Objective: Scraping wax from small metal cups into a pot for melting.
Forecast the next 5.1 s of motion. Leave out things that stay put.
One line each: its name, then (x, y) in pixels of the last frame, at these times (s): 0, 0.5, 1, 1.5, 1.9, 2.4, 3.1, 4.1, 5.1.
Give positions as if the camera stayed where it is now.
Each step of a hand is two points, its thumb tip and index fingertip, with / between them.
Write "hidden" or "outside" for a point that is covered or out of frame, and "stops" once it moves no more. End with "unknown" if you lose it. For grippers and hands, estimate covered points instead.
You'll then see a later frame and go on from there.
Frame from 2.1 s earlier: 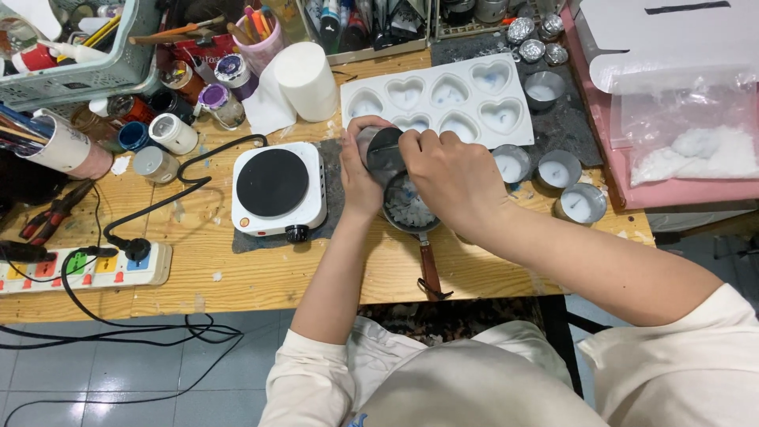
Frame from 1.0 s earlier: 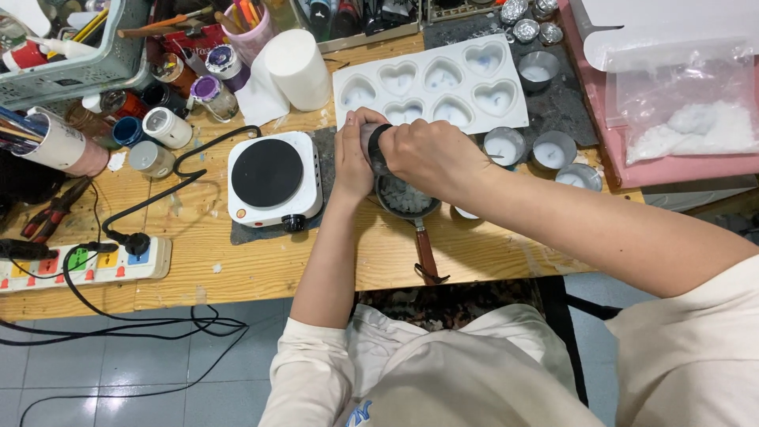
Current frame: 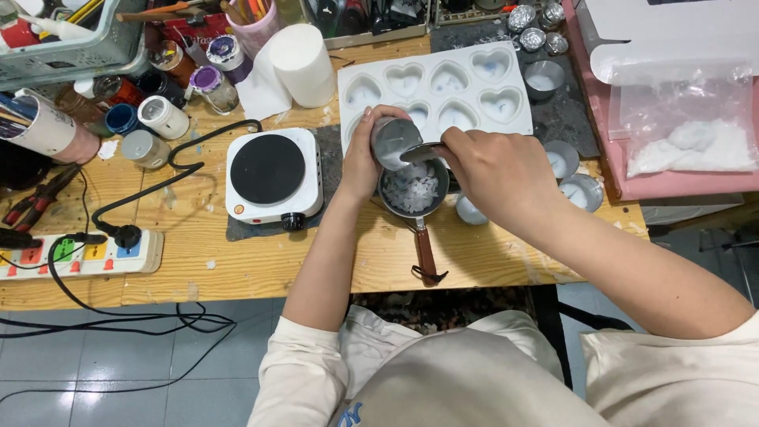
small metal cup: (395, 142) (386, 132) (371, 143) (383, 144) (383, 138) (367, 129) (388, 144) (390, 140) (404, 146)
metal spoon: (425, 151) (399, 131) (396, 132) (392, 134) (390, 135) hidden hidden (457, 145) (461, 168)
left hand: (366, 108)/(404, 120) (348, 119)/(385, 106) (341, 125)/(379, 121) (363, 115)/(397, 131) (348, 109)/(386, 115) (329, 131)/(360, 108) (366, 120)/(396, 126) (359, 104)/(398, 117) (425, 170)/(407, 122)
right hand: (440, 155)/(460, 156) (436, 141)/(432, 123) (415, 149)/(417, 134) (417, 150)/(418, 135) (440, 140)/(432, 122) (419, 138)/(419, 121) (427, 143)/(428, 135) (457, 151)/(462, 148) (462, 170)/(472, 168)

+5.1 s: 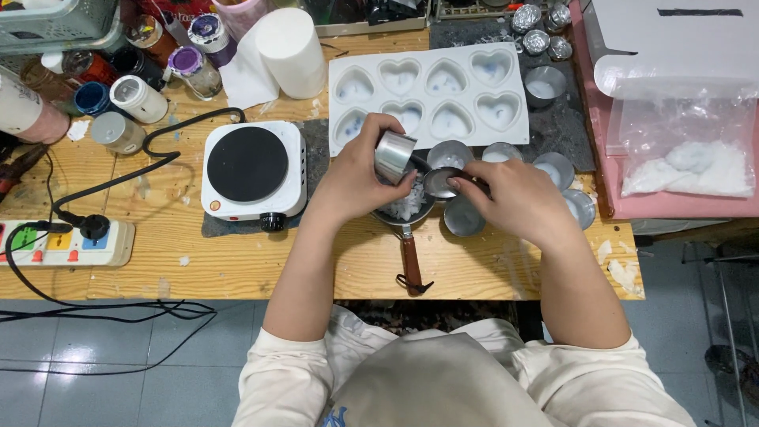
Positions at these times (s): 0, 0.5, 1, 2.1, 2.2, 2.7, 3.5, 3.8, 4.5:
small metal cup: (395, 155) (387, 144) (426, 162) (418, 170) (414, 166) (396, 152) (399, 143) (400, 151) (393, 154)
metal spoon: (454, 181) (478, 144) (472, 166) (515, 155) (517, 162) (473, 151) (475, 164) (468, 170) (464, 179)
left hand: (416, 182)/(399, 129) (393, 157)/(382, 111) (448, 210)/(431, 128) (442, 190)/(418, 146) (436, 181)/(412, 143) (432, 164)/(384, 122) (406, 168)/(384, 115) (383, 142)/(394, 112) (352, 136)/(387, 128)
right hand: (454, 184)/(466, 182) (462, 160)/(471, 157) (450, 169)/(455, 170) (498, 138)/(483, 163) (528, 129)/(495, 145) (486, 136)/(465, 147) (474, 160)/(460, 150) (461, 166)/(446, 154) (451, 170)/(440, 160)

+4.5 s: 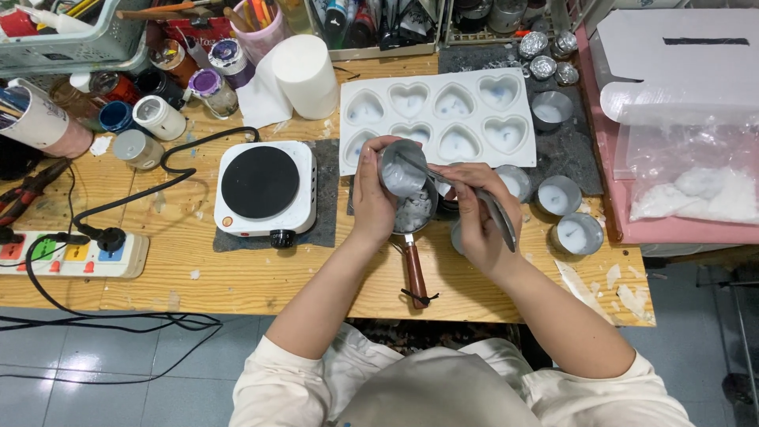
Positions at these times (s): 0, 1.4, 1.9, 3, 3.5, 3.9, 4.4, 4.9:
small metal cup: (402, 167) (400, 175) (399, 182) (396, 189) (405, 206) (401, 204) (396, 187) (393, 189)
metal spoon: (471, 192) (458, 211) (478, 204) (469, 225) (480, 185) (480, 177) (467, 214) (470, 188)
left hand: (363, 150)/(396, 143) (367, 147)/(401, 154) (372, 143)/(408, 164) (377, 157)/(405, 176) (391, 174)/(412, 192) (386, 172)/(411, 189) (376, 160)/(402, 173) (376, 162)/(403, 173)
right hand: (458, 183)/(447, 174) (440, 196)/(438, 192) (456, 186)/(443, 181) (445, 204)/(439, 197) (451, 188)/(441, 181) (456, 178)/(450, 176) (445, 196)/(442, 194) (457, 185)/(451, 181)

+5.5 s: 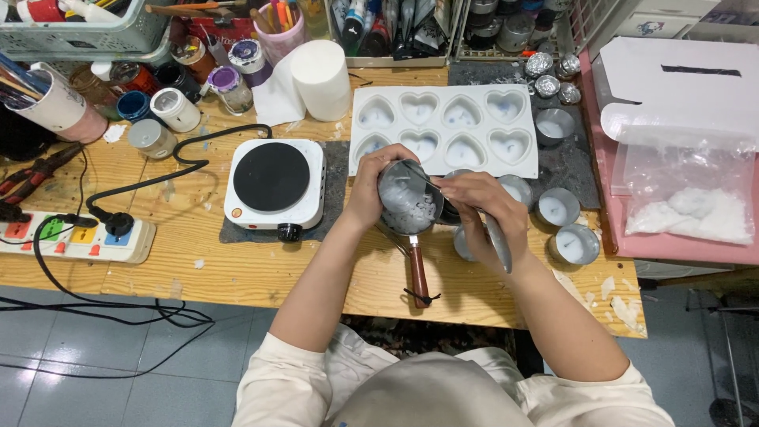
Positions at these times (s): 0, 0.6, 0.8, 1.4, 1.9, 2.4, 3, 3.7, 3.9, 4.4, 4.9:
small metal cup: (402, 185) (404, 183) (404, 183) (414, 180) (416, 185) (401, 165) (407, 174) (419, 163) (414, 158) (407, 183) (402, 177)
metal spoon: (477, 210) (460, 229) (457, 237) (460, 230) (477, 218) (483, 190) (475, 208) (482, 187) (480, 194) (482, 181) (486, 187)
left hand: (382, 155)/(412, 168) (383, 155)/(414, 168) (385, 155)/(414, 163) (403, 160)/(425, 165) (411, 164)/(423, 168) (380, 138)/(408, 143) (385, 139)/(419, 153) (398, 147)/(421, 135) (384, 140)/(424, 141) (389, 151)/(415, 169) (381, 146)/(411, 163)
right hand: (453, 194)/(454, 192) (439, 217)/(433, 212) (434, 236)/(428, 221) (444, 227)/(434, 203) (455, 223)/(447, 206) (467, 189)/(459, 182) (452, 201)/(449, 195) (464, 175)/(467, 169) (461, 179)/(467, 176) (464, 178)/(464, 176) (471, 183)/(473, 178)

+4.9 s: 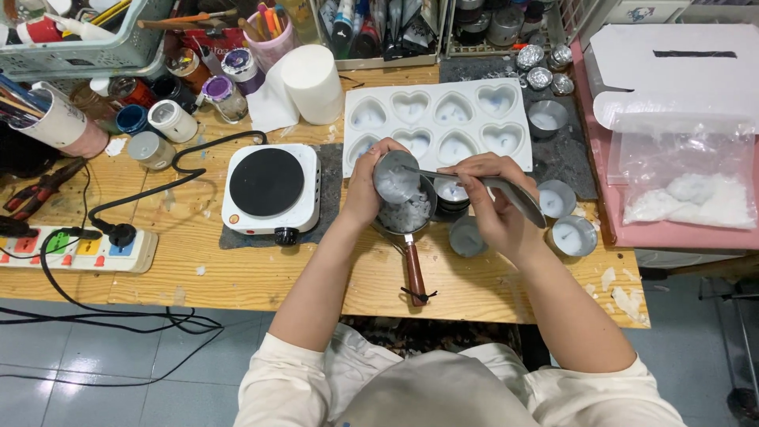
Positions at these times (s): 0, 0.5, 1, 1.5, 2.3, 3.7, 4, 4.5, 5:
metal spoon: (478, 181) (481, 200) (449, 217) (448, 218) (449, 221) (456, 216) (429, 238) (433, 227) (446, 217)
left hand: (374, 146)/(405, 162) (386, 151)/(409, 163) (379, 151)/(409, 164) (367, 148)/(402, 154) (366, 148)/(403, 151) (358, 146)/(398, 151) (356, 146)/(395, 151) (359, 146)/(397, 148) (364, 146)/(401, 150)
right hand: (463, 178)/(465, 174) (447, 199)/(449, 189) (436, 209)/(427, 200) (434, 199)/(433, 197) (434, 204)/(433, 199) (434, 204)/(438, 200) (419, 231)/(416, 219) (421, 211)/(420, 206) (430, 199)/(431, 198)

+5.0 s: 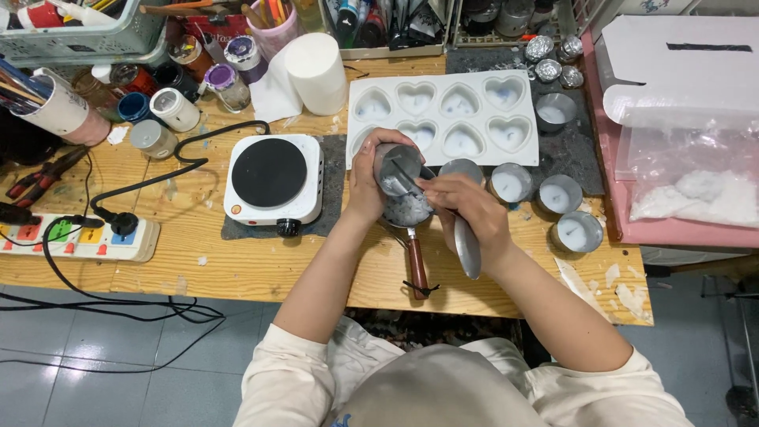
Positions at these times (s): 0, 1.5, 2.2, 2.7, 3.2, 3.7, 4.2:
small metal cup: (397, 168) (395, 168) (404, 178) (409, 183) (403, 170) (406, 180) (399, 175)
metal spoon: (448, 215) (445, 221) (463, 217) (461, 226) (480, 202) (456, 228) (469, 212)
left hand: (366, 141)/(403, 145) (361, 140)/(400, 144) (389, 155)/(416, 164) (400, 161)/(419, 168) (386, 143)/(413, 153) (397, 159)/(417, 166) (387, 152)/(409, 160)
right hand: (432, 195)/(434, 195) (431, 212)/(426, 204) (452, 224)/(437, 208) (452, 231)/(434, 216) (453, 201)/(449, 190) (445, 225)/(427, 207) (449, 216)/(446, 209)

